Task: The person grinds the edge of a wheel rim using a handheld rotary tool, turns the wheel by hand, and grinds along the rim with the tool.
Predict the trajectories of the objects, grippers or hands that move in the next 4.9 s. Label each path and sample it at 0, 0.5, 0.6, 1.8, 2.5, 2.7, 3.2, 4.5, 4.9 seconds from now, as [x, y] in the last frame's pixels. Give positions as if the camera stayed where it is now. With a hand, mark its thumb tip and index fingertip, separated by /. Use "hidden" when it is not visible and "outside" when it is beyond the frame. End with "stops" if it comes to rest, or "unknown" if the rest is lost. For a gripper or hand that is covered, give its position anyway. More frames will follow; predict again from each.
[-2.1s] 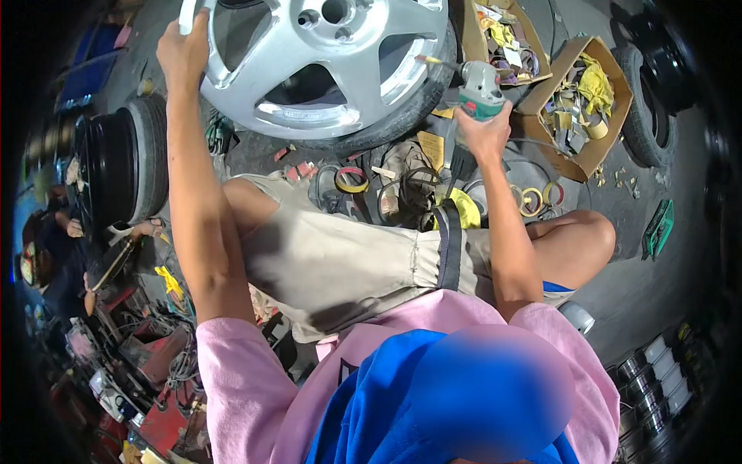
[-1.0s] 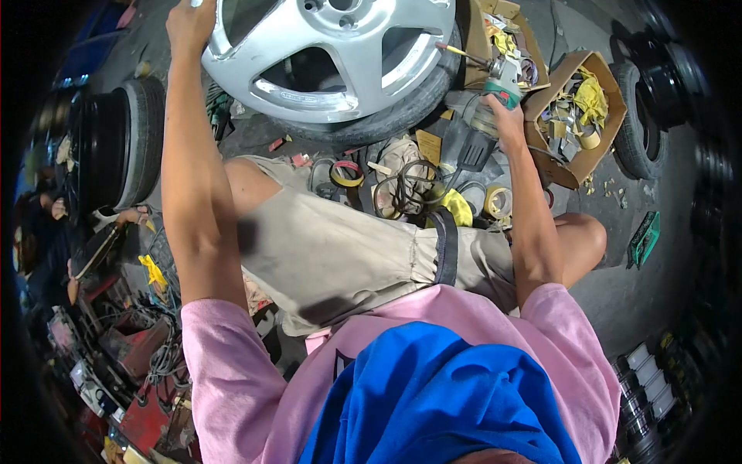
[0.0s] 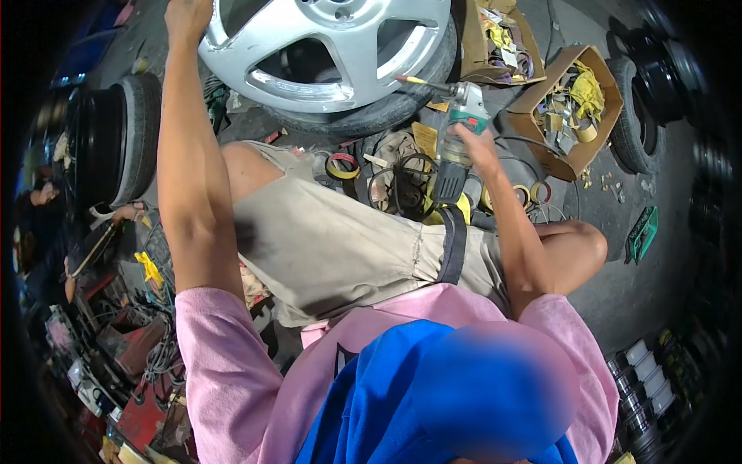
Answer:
silver five-spoke alloy wheel rim: [332, 30] [332, 32] [332, 32] [337, 40] [336, 33] [332, 30] [325, 31] [332, 47] [332, 47]
green and gray handheld rotary grinder: [466, 121] [479, 110] [483, 105] [487, 93] [489, 116] [492, 116] [487, 105] [471, 109] [464, 107]
left hand: outside outside outside outside [244, 1]/[217, 1] [269, 59]/[234, 34] [277, 62]/[258, 39] [405, 434]/[424, 418] outside
right hand: [453, 127]/[455, 120] [463, 113]/[468, 108] [465, 109]/[473, 103] [468, 95]/[502, 87] [469, 118]/[492, 110] [476, 117]/[484, 111] [469, 110]/[488, 105] [447, 111]/[482, 103] [443, 109]/[477, 104]

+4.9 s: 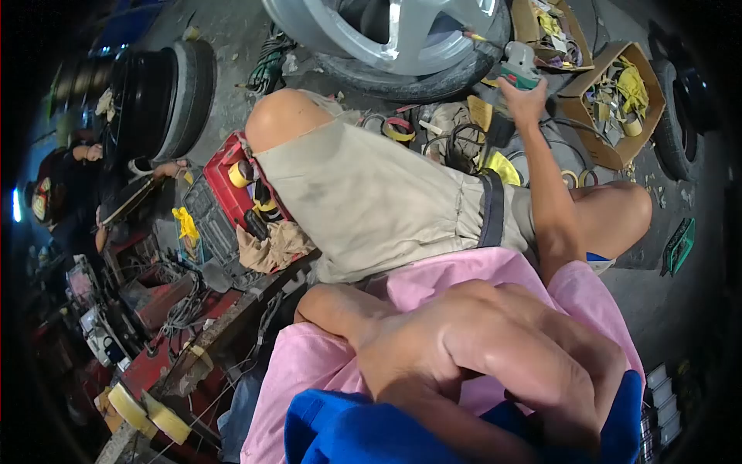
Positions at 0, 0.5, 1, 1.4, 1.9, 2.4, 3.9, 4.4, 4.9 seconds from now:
green and gray handheld rotary grinder: [518, 79] [516, 81] [504, 90] [494, 97] [488, 97] [490, 93] [512, 78] [516, 79] [503, 91]
left hand: outside/[561, 455] outside/[532, 448] [544, 302]/[562, 273] [498, 117]/[464, 103] [506, 112]/[462, 102] [511, 112]/[472, 105] [529, 95]/[487, 77] [530, 95]/[492, 79] [526, 111]/[501, 98]
right hand: [499, 77]/[531, 78] [497, 81]/[528, 82] [488, 91]/[516, 91] [475, 98]/[501, 93] [474, 100]/[492, 93] [472, 95]/[494, 92] [492, 79]/[517, 81] [496, 78]/[525, 82] [489, 103]/[516, 95]

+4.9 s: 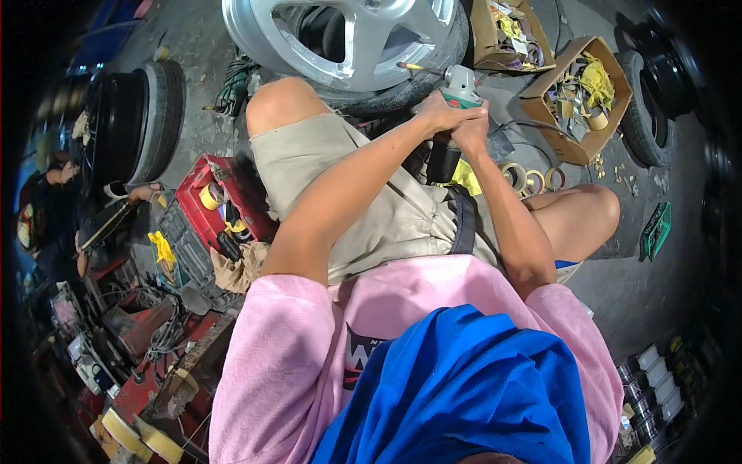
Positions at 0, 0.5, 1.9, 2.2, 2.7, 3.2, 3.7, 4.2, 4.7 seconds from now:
green and gray handheld rotary grinder: [460, 99] [446, 106] [453, 107] [450, 109] [447, 109] [453, 107] [464, 97] [475, 82] [470, 90]
left hand: [483, 117]/[459, 105] [472, 121]/[421, 110] [472, 122]/[449, 106] [466, 123]/[438, 108] [467, 124]/[433, 108] [472, 121]/[436, 107] [485, 110]/[458, 100] [488, 93]/[466, 85] [486, 103]/[457, 93]
right hand: [447, 112]/[474, 101] [431, 121]/[454, 106] [439, 118]/[467, 103] [434, 121]/[462, 104] [431, 120]/[459, 102] [438, 116]/[464, 104] [454, 105]/[478, 98] [459, 86]/[492, 84] [455, 96]/[485, 93]

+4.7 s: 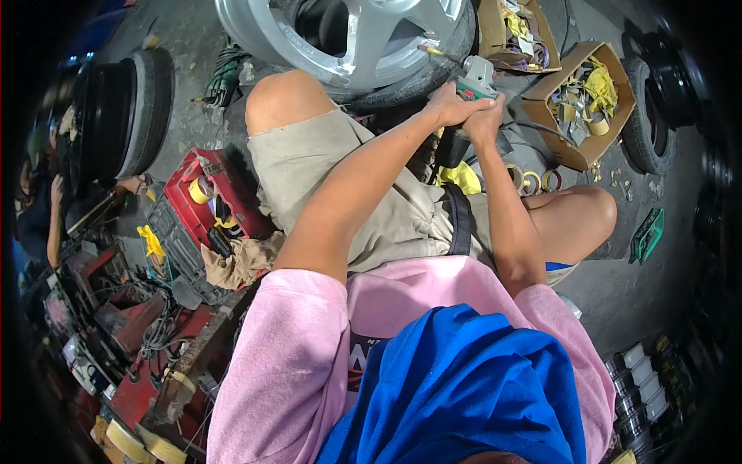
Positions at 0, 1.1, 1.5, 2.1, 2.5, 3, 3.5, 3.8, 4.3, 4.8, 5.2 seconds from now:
green and gray handheld rotary grinder: [474, 90] [472, 96] [481, 90] [481, 88] [480, 85] [481, 82] [478, 87] [471, 97] [455, 107] [456, 107] [474, 88]
left hand: [491, 107]/[459, 91] [495, 117]/[466, 102] [500, 108]/[468, 93] [500, 103]/[469, 91] [500, 101]/[467, 89] [498, 98]/[468, 85] [495, 105]/[461, 88] [492, 113]/[468, 102] [474, 125]/[447, 115] [476, 124]/[442, 113] [493, 106]/[470, 92]
right hand: [459, 96]/[490, 94] [453, 102]/[487, 98] [465, 96]/[495, 93] [466, 93]/[494, 90] [468, 92]/[492, 88] [468, 89]/[494, 88] [464, 94]/[493, 91] [456, 103]/[485, 99] [437, 116]/[468, 108] [437, 115]/[469, 105] [457, 94]/[494, 90]

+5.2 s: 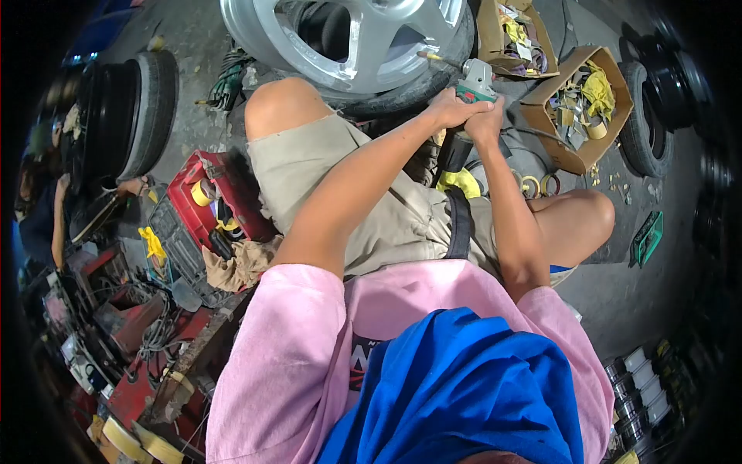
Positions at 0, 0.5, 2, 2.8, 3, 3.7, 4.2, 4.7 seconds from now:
green and gray handheld rotary grinder: [473, 93] [468, 100] [463, 106] [468, 101] [474, 93] [482, 95] stops
left hand: [492, 110]/[470, 97] [482, 117]/[459, 103] [480, 121]/[465, 112] [489, 118]/[464, 110] [493, 108]/[476, 103] [497, 112]/[474, 107] stops
right hand: [457, 99]/[492, 95] [451, 105]/[485, 103] [447, 114]/[481, 105] [452, 109]/[487, 101] [457, 100]/[491, 95] [461, 101]/[495, 97] [470, 102]/[496, 97] [464, 105]/[496, 100]

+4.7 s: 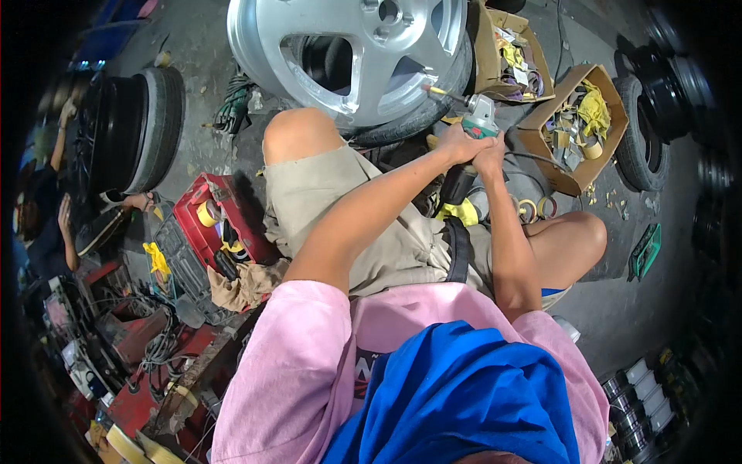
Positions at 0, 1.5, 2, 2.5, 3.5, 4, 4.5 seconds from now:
left hand: [496, 144]/[475, 136] [496, 142]/[464, 128] [500, 134]/[462, 124] [496, 134]/[465, 125] [494, 133]/[471, 134] stops

